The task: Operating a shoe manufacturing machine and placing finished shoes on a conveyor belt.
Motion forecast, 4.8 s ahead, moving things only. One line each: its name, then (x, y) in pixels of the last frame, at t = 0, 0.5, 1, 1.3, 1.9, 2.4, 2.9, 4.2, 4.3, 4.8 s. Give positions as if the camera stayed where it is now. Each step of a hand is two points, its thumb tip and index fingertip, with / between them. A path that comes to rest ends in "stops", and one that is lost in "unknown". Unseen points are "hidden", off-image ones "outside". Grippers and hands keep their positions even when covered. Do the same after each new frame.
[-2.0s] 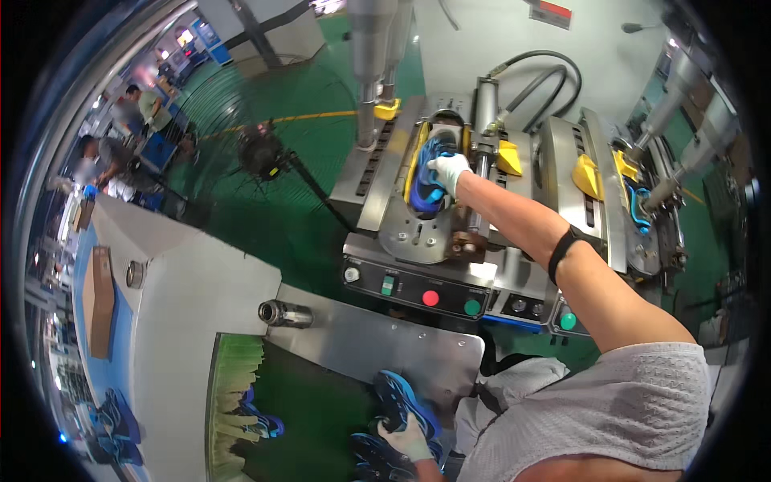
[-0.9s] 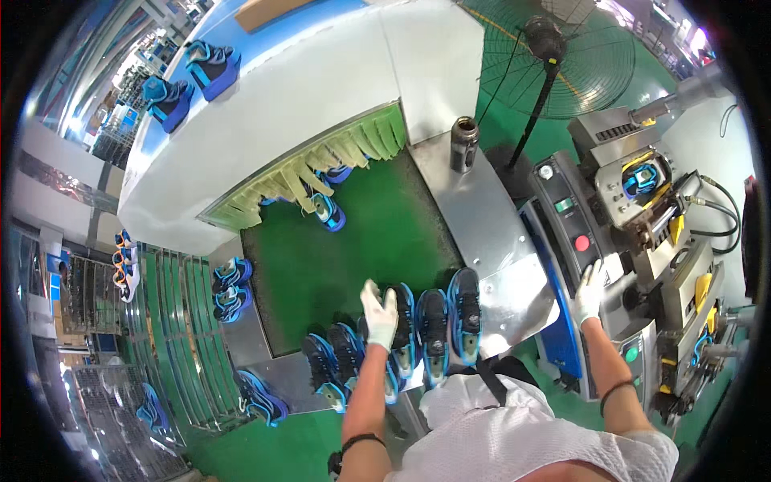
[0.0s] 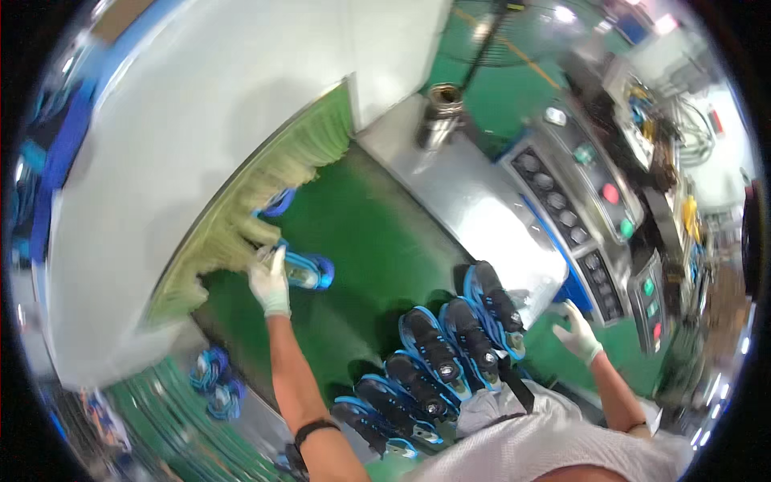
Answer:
black and blue sneaker: (494, 307) (494, 307) (494, 307) (494, 307) (494, 307) (494, 307) (494, 307) (599, 351) (606, 361) (638, 461)
black and blue sneaker: (299, 270) (513, 323) (684, 340) (687, 366) (699, 334) (668, 241) (699, 249) stops
black and blue sneaker: (695, 255) (695, 255) (695, 255) (695, 255) (695, 262) (588, 305) (517, 294) (615, 367) (619, 376) outside
left hand: (276, 252)/(266, 251) (479, 306)/(474, 300) (688, 296)/(698, 278) (675, 252)/(673, 227) (675, 243)/(673, 233) (567, 323)/(553, 303) (511, 323)/(488, 312) (574, 370)/(572, 365) (583, 374)/(582, 367) (627, 448)/(642, 439)
right hand: (552, 330)/(561, 306) (478, 357)/(486, 308) (661, 356)/(657, 338) (665, 379)/(664, 364) (678, 351)/(677, 341) (658, 237)/(657, 237) (653, 264)/(666, 249) (606, 382)/(602, 376) (611, 387)/(605, 382) outside

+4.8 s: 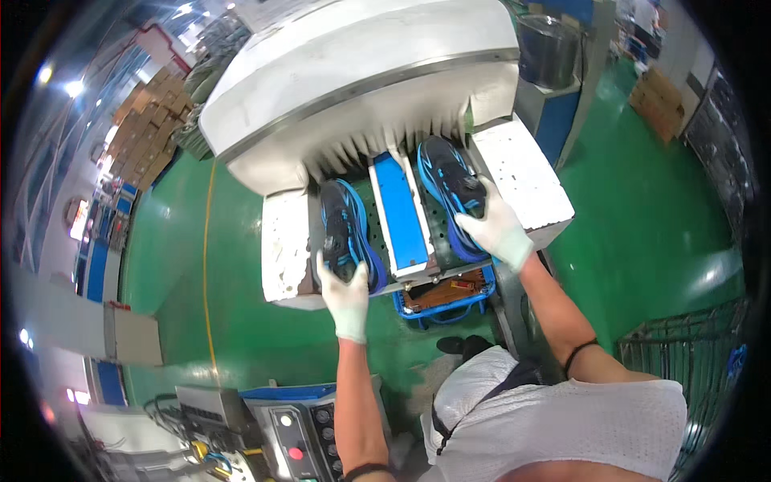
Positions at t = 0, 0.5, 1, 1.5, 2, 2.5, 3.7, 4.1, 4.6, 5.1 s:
black and blue sneaker: (349, 235) (339, 193) (339, 193) hidden hidden hidden hidden hidden hidden hidden
black and blue sneaker: (455, 196) (433, 159) (433, 159) hidden hidden hidden hidden hidden hidden hidden
left hand: (362, 264)/(323, 249) (380, 304)/(358, 286) outside outside outside outside outside outside outside outside
right hand: (461, 216)/(479, 184) (374, 274)/(362, 241) (399, 382)/(391, 372) (388, 390)/(387, 384) (389, 439)/(385, 432) outside outside outside outside outside

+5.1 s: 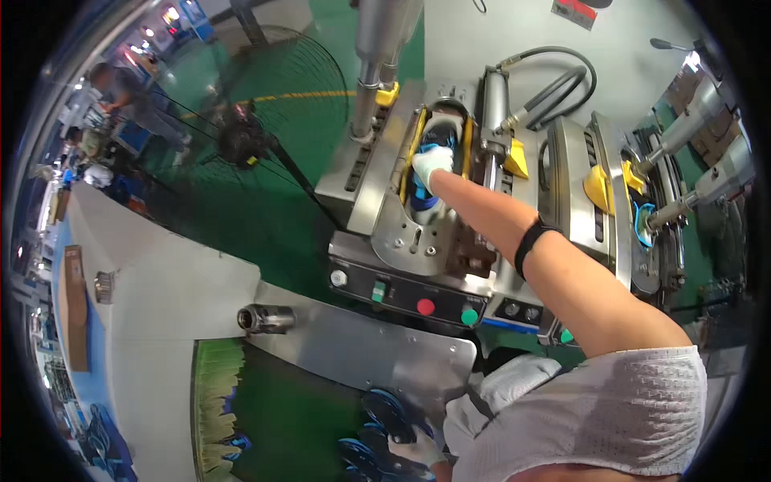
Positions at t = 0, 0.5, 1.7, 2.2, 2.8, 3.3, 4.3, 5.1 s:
black and blue sneaker: (642, 221) (642, 221) (642, 221) (642, 221) (642, 221) (611, 225) (408, 399) (417, 393)
black and blue sneaker: (431, 169) (428, 185) (431, 152) stops
black and blue sneaker: hidden (231, 458) (251, 467) outside (676, 384) (689, 354) (604, 222) (620, 274)
black and blue sneaker: (366, 465) (366, 465) (366, 465) (366, 465) (366, 465) (366, 465) (366, 465) (384, 457)
left hand: (413, 424)/(390, 430) (411, 419)/(383, 429) (255, 454)/(255, 452) (448, 438)/(446, 434) (626, 257)/(613, 229) (599, 220)/(593, 212) (429, 408)/(403, 415) (351, 430)/(338, 426)
right hand: (425, 154)/(444, 153) (417, 158)/(418, 152) (465, 424)/(465, 397) (447, 456)/(448, 432) (630, 406)/(630, 380) (647, 386)/(645, 367) (601, 210)/(607, 216) (433, 409)/(433, 381)

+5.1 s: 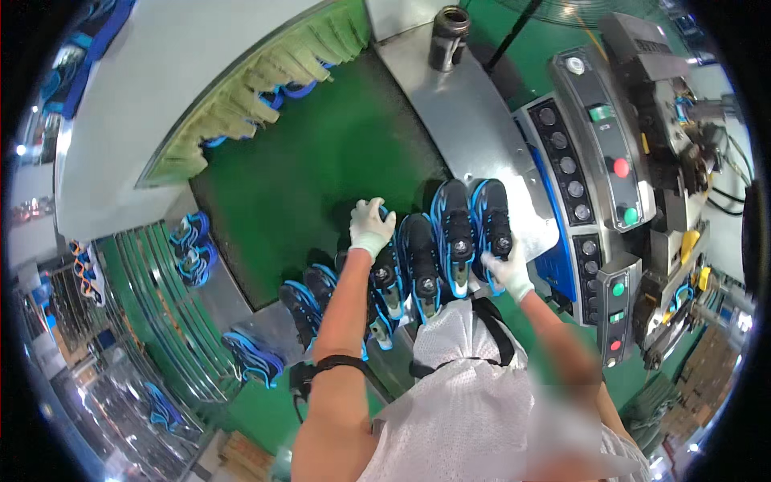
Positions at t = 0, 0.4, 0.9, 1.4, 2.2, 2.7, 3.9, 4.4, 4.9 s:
black and blue sneaker: (493, 229) (495, 213) (500, 216) (498, 217) (498, 217) (498, 217) (508, 206) (505, 205) (475, 230)
black and blue sneaker: (301, 313) (301, 313) (301, 313) (301, 313) (301, 313) (288, 327) (268, 342) stops
black and blue sneaker: (323, 289) (323, 289) (323, 289) (323, 289) (323, 289) (318, 315) (288, 331) stops
black and blue sneaker: (359, 292) (359, 292) (359, 292) (359, 292) (359, 292) (339, 304) (309, 318) stops
black and blue sneaker: (385, 268) (392, 272) (397, 283) (396, 276) (403, 272) (371, 282) (333, 300) stops
black and blue sneaker: (419, 263) (419, 263) (419, 263) (419, 263) (419, 263) (419, 263) (419, 263) (434, 246) (405, 261)
black and blue sneaker with white strip: (253, 358) (253, 358) (253, 358) (253, 358) (235, 323) (225, 322) stops
left hand: (389, 209)/(377, 197) (395, 223)/(383, 210) (375, 300)/(346, 292) (303, 351)/(283, 355) (248, 327)/(235, 332) (325, 340)/(300, 338) (412, 290)/(388, 264) (470, 282)/(461, 253) (432, 285)/(426, 279)
right hand: (490, 257)/(510, 232) (491, 234)/(513, 211) (495, 236)/(514, 205) (394, 296)/(405, 255) (409, 286)/(418, 271) (385, 297)/(391, 279) (505, 224)/(531, 199) (500, 229)/(521, 205) (469, 259)/(481, 236)

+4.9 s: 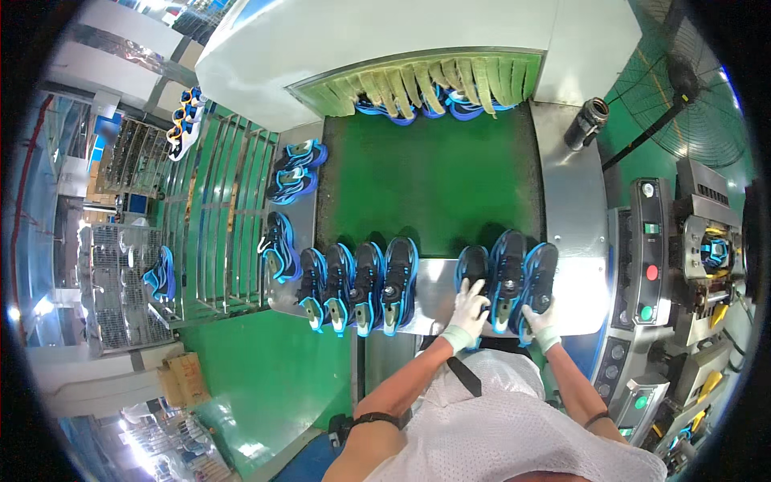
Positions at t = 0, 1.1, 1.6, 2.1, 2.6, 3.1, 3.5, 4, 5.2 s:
black and blue sneaker: (537, 286) (519, 299) (510, 299) (507, 299) (496, 288) (493, 286) (501, 288) stops
black and blue sneaker: hidden hidden hidden hidden hidden hidden (671, 424) (671, 424) (587, 352)
black and blue sneaker: hidden (382, 112) (382, 112) (382, 112) (389, 115) (426, 198) (551, 299) (615, 478) (670, 407)
black and blue sneaker: (471, 283) (425, 287) stops
left hand: (483, 313)/(482, 305) (286, 189)/(282, 183) (290, 153)/(287, 150) (306, 138)/(305, 135) (391, 106)/(380, 102) (422, 172)/(420, 172) (567, 353)/(569, 342) (653, 442)/(669, 434) (573, 355)/(575, 340)
right hand: (522, 307)/(539, 295) (508, 306)/(532, 295) (504, 305)/(528, 296) (505, 306)/(526, 294) (494, 302)/(516, 290) (490, 287)/(520, 279) (526, 347)/(542, 337) outside/(605, 471) (671, 404)/(666, 409)

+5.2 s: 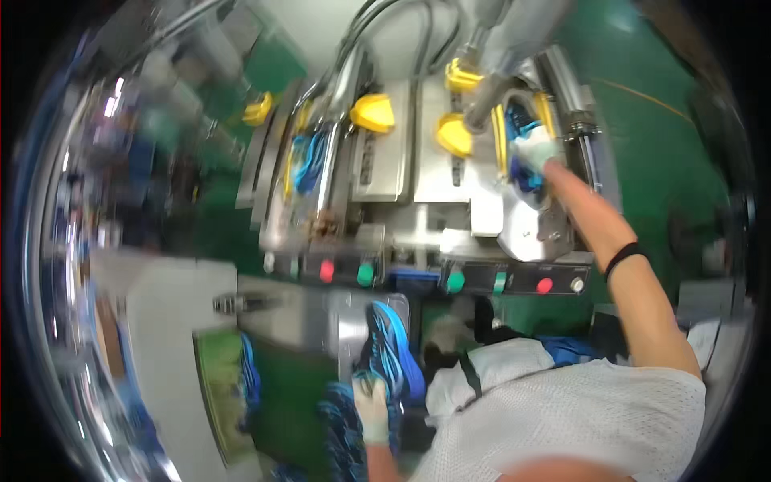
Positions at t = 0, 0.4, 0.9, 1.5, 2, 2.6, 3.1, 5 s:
black and blue sneaker: (338, 405) (338, 405) (335, 411) (353, 390) (527, 419) (686, 416) (657, 466) hidden
black and blue sneaker: (390, 352) (352, 363) (346, 374) (370, 382) (553, 444) (650, 461) (692, 401) hidden
left hand: (383, 375)/(373, 367) (373, 372)/(353, 383) (371, 409)/(343, 411) (371, 398)/(349, 389) (498, 421)/(504, 389) (678, 396)/(695, 373) (544, 359)/(545, 340) (293, 481)/outside
right hand: (525, 139)/(535, 141) (516, 140)/(525, 124) (410, 349)/(406, 309) (393, 381)/(399, 367) (535, 446)/(540, 432) (647, 455)/(642, 472) (593, 379)/(604, 360) (184, 432)/(177, 423)

